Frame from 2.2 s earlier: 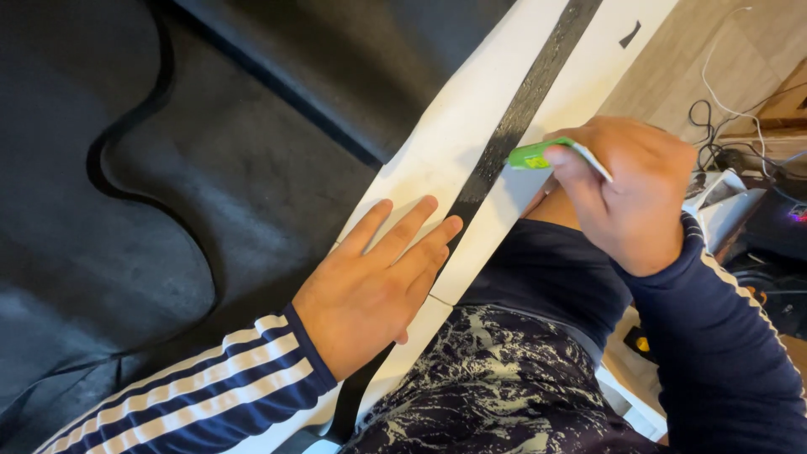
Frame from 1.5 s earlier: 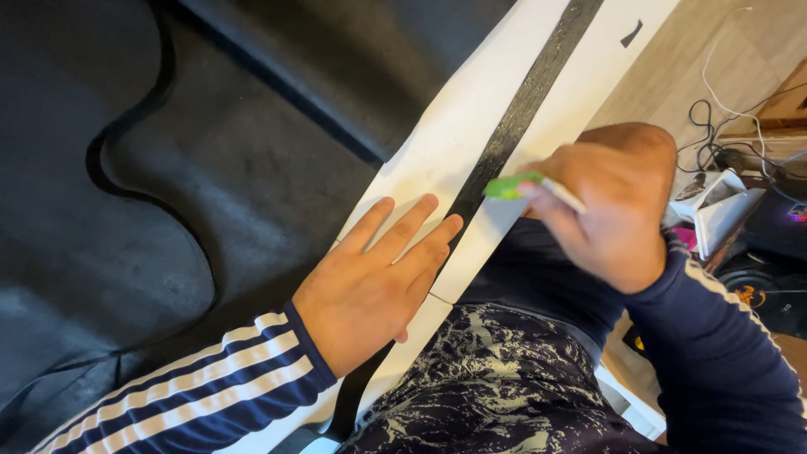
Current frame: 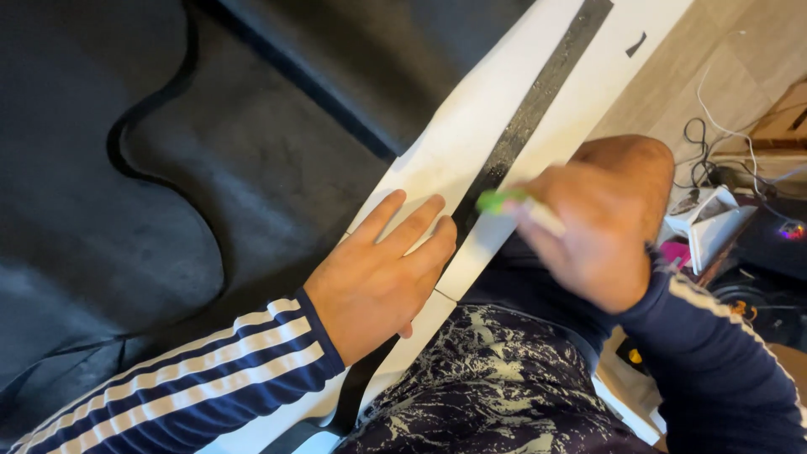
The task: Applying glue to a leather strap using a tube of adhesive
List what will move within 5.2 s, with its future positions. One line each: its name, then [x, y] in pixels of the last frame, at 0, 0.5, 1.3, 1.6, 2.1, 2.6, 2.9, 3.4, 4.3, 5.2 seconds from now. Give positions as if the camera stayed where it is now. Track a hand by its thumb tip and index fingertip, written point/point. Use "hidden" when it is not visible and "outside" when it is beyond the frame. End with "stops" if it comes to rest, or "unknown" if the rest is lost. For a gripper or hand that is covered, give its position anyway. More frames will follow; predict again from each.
green glue tube: [517, 206] [515, 195] [496, 206] [490, 219] [588, 193] [547, 206] [530, 205] [518, 203] [530, 196] [513, 225]
left hand: [405, 325]/[439, 242] [408, 327]/[439, 244] [406, 327]/[443, 240] [407, 330]/[448, 233] [414, 327]/[452, 234] [414, 352]/[444, 278] [412, 357]/[444, 280] [410, 355]/[442, 283] stops
right hand: [507, 207]/[513, 195] [509, 190]/[516, 189] [498, 200]/[496, 191] [488, 214]/[487, 204] [603, 183]/[576, 189] [541, 211]/[535, 192] [527, 206]/[521, 194] [509, 209]/[507, 194] [519, 203]/[516, 190] [512, 222]/[509, 209]

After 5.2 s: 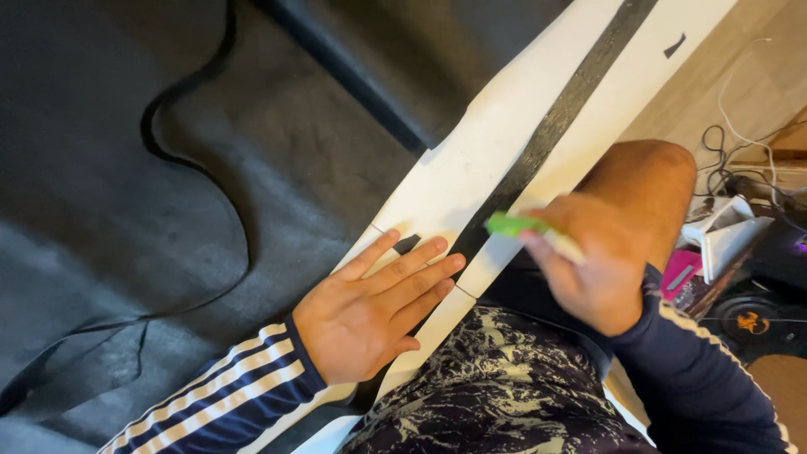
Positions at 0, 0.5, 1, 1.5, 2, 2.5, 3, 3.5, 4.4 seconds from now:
green glue tube: [532, 230] [551, 223] [547, 229] [532, 241] [514, 253] [501, 257] [497, 252] [488, 264] [491, 269]
left hand: [421, 351]/[456, 282] [421, 351]/[455, 283] [420, 350]/[454, 283] [420, 349]/[454, 282] [416, 350]/[449, 282] [418, 351]/[444, 283] [418, 352]/[445, 282] [418, 349]/[434, 291] [416, 340]/[439, 290]
right hand: [531, 226]/[529, 213] [547, 221]/[538, 213] [538, 235]/[531, 222] [522, 250]/[520, 231] [509, 254]/[508, 234] [496, 255]/[499, 236] [493, 254]/[492, 233] [483, 267]/[484, 246] [483, 269]/[487, 253]

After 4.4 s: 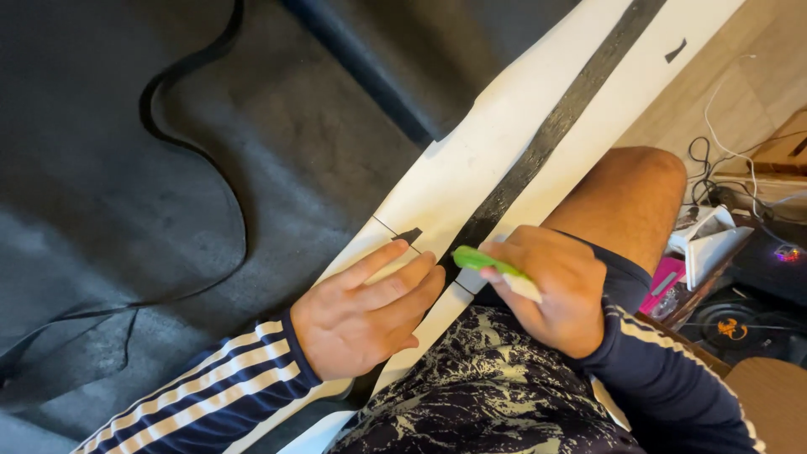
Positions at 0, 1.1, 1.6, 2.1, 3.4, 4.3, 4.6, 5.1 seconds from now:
green glue tube: [494, 266] [515, 248] [518, 255] [511, 261] [500, 264] [513, 256] [655, 216] [713, 215]
left hand: [415, 337]/[440, 286] [417, 340]/[426, 292] [424, 345]/[423, 293] [425, 345]/[424, 291] [420, 342]/[421, 293] [420, 341]/[428, 287] [421, 314]/[412, 283] [455, 85]/[430, 108]
right hand: [487, 266]/[490, 250] [505, 258]/[501, 241] [507, 261]/[498, 248] [505, 263]/[500, 248] [499, 258]/[493, 242] [514, 259]/[507, 254] [673, 212]/[629, 227] [728, 221]/[710, 198]

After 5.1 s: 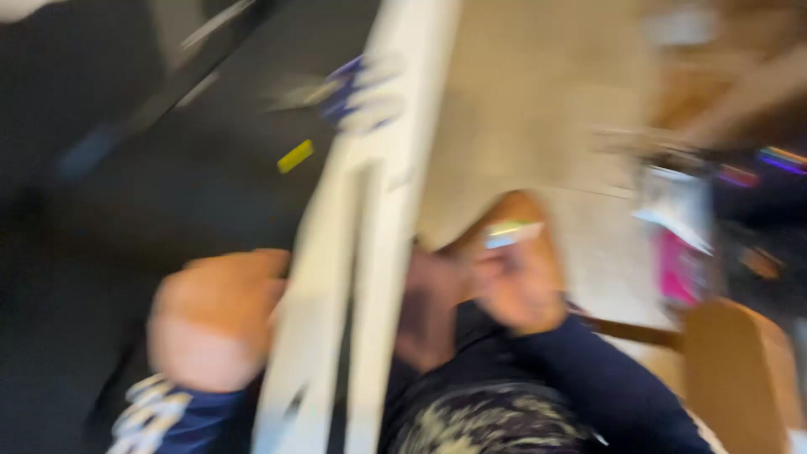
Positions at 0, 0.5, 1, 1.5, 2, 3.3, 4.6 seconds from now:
green glue tube: [511, 235] [585, 206] [563, 205] [589, 210] [602, 223] [553, 226] [529, 252]
yellow glue cap: [295, 156] [275, 150] [383, 153] [567, 190] [583, 207] [488, 229] hidden
left hand: [280, 279]/[274, 299] [249, 158]/[269, 129] [353, 163]/[367, 151] [554, 196]/[560, 194] [575, 204]/[565, 207] [489, 231]/[472, 223] unknown
right hand: [520, 233]/[501, 225] [589, 207]/[569, 207] [570, 215]/[547, 205] [594, 215]/[575, 206] [619, 224]/[575, 211] [565, 228]/[541, 210] [554, 262]/[535, 232]

